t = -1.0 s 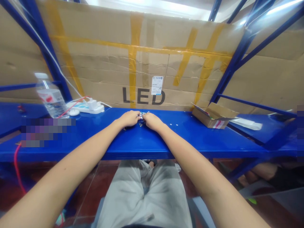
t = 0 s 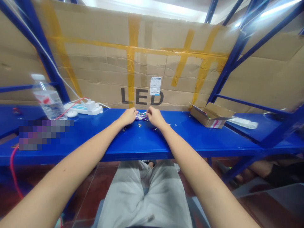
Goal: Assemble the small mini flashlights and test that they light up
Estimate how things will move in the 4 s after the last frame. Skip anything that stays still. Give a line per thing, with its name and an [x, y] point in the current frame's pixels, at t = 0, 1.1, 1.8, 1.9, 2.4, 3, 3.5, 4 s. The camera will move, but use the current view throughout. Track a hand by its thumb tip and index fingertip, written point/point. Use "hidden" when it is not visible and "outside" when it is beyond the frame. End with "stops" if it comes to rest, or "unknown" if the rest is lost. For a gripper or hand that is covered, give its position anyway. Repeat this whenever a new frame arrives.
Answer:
blue mini flashlight barrel: hidden [159, 115] [154, 121] [155, 121] [154, 121] [151, 126] stops
left hand: [138, 111]/[137, 115] [139, 116]/[136, 114] [133, 124]/[136, 123] [133, 124]/[136, 124] [133, 124]/[136, 125] [139, 118]/[139, 116] [134, 112]/[133, 110] [120, 124]/[119, 121]
right hand: [148, 113]/[147, 113] [159, 116]/[160, 116] [158, 121]/[157, 121] [158, 121]/[157, 121] [158, 121]/[157, 121] [155, 126]/[154, 126] stops

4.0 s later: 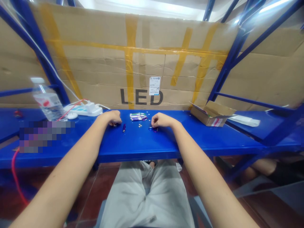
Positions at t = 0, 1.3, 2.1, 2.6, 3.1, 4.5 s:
left hand: [120, 125]/[119, 122] [132, 115]/[133, 114] [142, 117]/[144, 118] [147, 117]/[151, 119] [150, 120]/[153, 122] [144, 120]/[152, 122]
right hand: [155, 127]/[154, 127] [170, 117]/[167, 115] [159, 120]/[156, 119] [159, 117]/[157, 115] stops

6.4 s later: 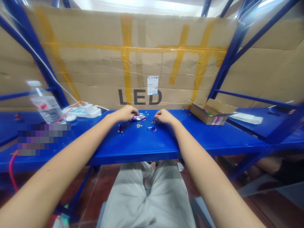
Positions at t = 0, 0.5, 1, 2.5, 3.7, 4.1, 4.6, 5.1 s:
left hand: [133, 115]/[139, 117] [137, 122]/[137, 121] [140, 116]/[140, 117] [133, 123]/[136, 125] [131, 122]/[132, 122] [134, 123]/[132, 124] [135, 122]/[132, 123] [137, 122]/[133, 123]
right hand: [156, 117]/[154, 119] [150, 117]/[146, 118] [142, 119]/[141, 117] [145, 116]/[145, 117] stops

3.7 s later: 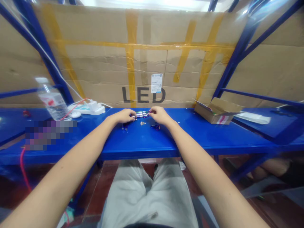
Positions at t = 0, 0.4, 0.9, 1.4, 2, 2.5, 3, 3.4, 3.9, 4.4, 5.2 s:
purple mini flashlight barrel: [149, 112] [149, 112] [149, 113] [149, 113] [149, 113] [149, 114] [147, 111] [146, 111] [146, 113] [146, 112] [155, 102]
left hand: [134, 120]/[135, 119] [137, 120]/[135, 121] [138, 120]/[135, 121] [140, 120]/[137, 121] [132, 123]/[132, 122] [137, 119]/[134, 119] [145, 112]/[145, 111] [143, 112]/[141, 112] [144, 114]/[142, 114] [143, 114]/[143, 114] [143, 111]/[146, 110]
right hand: [150, 113]/[149, 115] [149, 114]/[148, 115] [149, 115]/[148, 116] [149, 115]/[148, 116] [149, 115]/[149, 116] [148, 115]/[148, 117] [147, 113]/[146, 112] [147, 114]/[145, 113] [146, 114]/[144, 113] [146, 114]/[145, 115] [154, 105]/[152, 103]

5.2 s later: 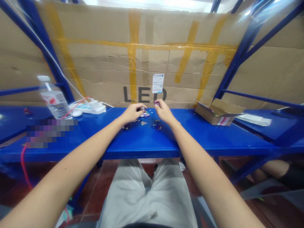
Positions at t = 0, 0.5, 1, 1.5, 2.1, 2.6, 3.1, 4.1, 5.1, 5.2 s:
purple mini flashlight barrel: [156, 102] [160, 109] [157, 125] [156, 125] [157, 127] [157, 127] hidden hidden hidden hidden
purple mini flashlight barrel: hidden hidden hidden hidden hidden hidden [153, 113] [150, 112] [145, 113] [147, 112]
left hand: [144, 111]/[147, 110] [151, 120]/[153, 121] [132, 109]/[132, 109] [126, 126]/[122, 124] [133, 126]/[127, 125] [131, 113]/[130, 114] [141, 116]/[140, 117] [149, 113]/[147, 117] [147, 113]/[146, 115] [149, 111]/[147, 114]
right hand: [155, 105]/[153, 103] [160, 110]/[157, 111] [156, 127]/[156, 124] [156, 125]/[155, 123] [156, 116]/[159, 119] [156, 112]/[157, 115] [154, 114]/[152, 115] [151, 113]/[155, 117] [150, 110]/[147, 113] [150, 110]/[148, 114]

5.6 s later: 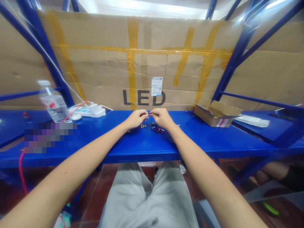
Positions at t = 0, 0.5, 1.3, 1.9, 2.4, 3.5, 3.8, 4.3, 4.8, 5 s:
purple mini flashlight barrel: [149, 114] [149, 113] [153, 111] [153, 111] [154, 110] [149, 113] [149, 111] [151, 115] [155, 113] [155, 114]
small flashlight end cap: hidden hidden hidden [138, 122] [135, 121] [146, 114] [145, 111] [148, 115] [147, 116] [148, 121]
left hand: [149, 116]/[147, 119] [150, 113]/[148, 116] [135, 124]/[138, 127] [135, 123]/[138, 125] [133, 123]/[136, 125] [149, 115]/[147, 114] [146, 112]/[145, 112] [150, 116]/[149, 115] [147, 116]/[144, 117] [148, 122]/[148, 121]
right hand: [151, 114]/[148, 117] [152, 112]/[148, 116] [153, 111]/[151, 115] [153, 111]/[151, 114] [153, 110]/[151, 114] [146, 116]/[148, 116] [148, 110]/[150, 110] [150, 116]/[151, 116] [153, 113]/[156, 113] [155, 115]/[157, 115]

